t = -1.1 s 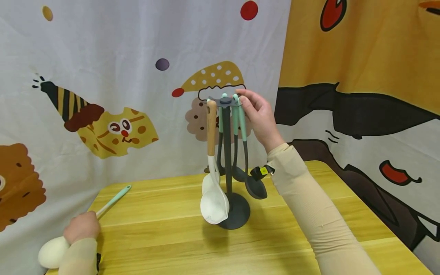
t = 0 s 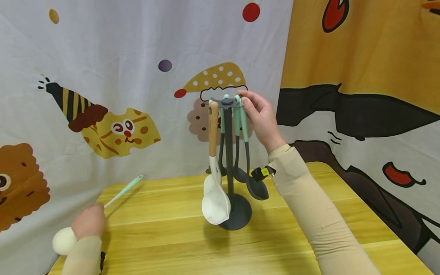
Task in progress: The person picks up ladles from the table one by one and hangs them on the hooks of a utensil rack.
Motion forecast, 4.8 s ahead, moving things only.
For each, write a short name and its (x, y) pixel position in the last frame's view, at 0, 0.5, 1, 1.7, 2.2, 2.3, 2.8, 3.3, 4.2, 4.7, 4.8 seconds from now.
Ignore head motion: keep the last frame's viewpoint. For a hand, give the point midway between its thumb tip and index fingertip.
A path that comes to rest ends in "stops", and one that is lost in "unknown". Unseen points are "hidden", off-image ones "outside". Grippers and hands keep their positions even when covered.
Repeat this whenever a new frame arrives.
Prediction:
cream ladle with mint-green handle: (104, 207) (113, 196) (120, 187) (127, 176) (135, 169) (137, 167) (143, 161) (148, 156) (157, 145) (166, 140) (168, 138)
left hand: (100, 213) (108, 205) (114, 198) (127, 185) (135, 179) (137, 178) (144, 173) (151, 169) (164, 161) (175, 160) (178, 159)

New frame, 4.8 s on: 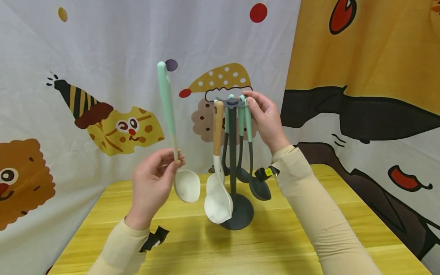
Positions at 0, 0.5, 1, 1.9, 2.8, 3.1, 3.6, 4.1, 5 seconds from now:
cream ladle with mint-green handle: (174, 137) (185, 134) (191, 134) (212, 148) (229, 161) (232, 164) (237, 168) stops
left hand: (183, 159) (194, 157) (200, 158) (222, 165) (237, 175) (240, 178) (243, 181) (245, 185) (247, 183)

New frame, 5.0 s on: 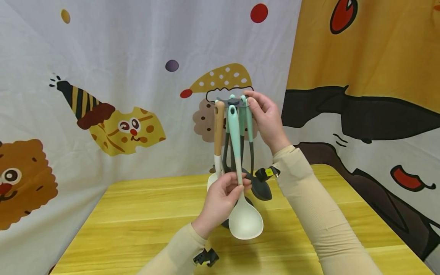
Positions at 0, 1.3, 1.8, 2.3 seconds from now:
left hand: (247, 183) (217, 178) (205, 180) (198, 184)

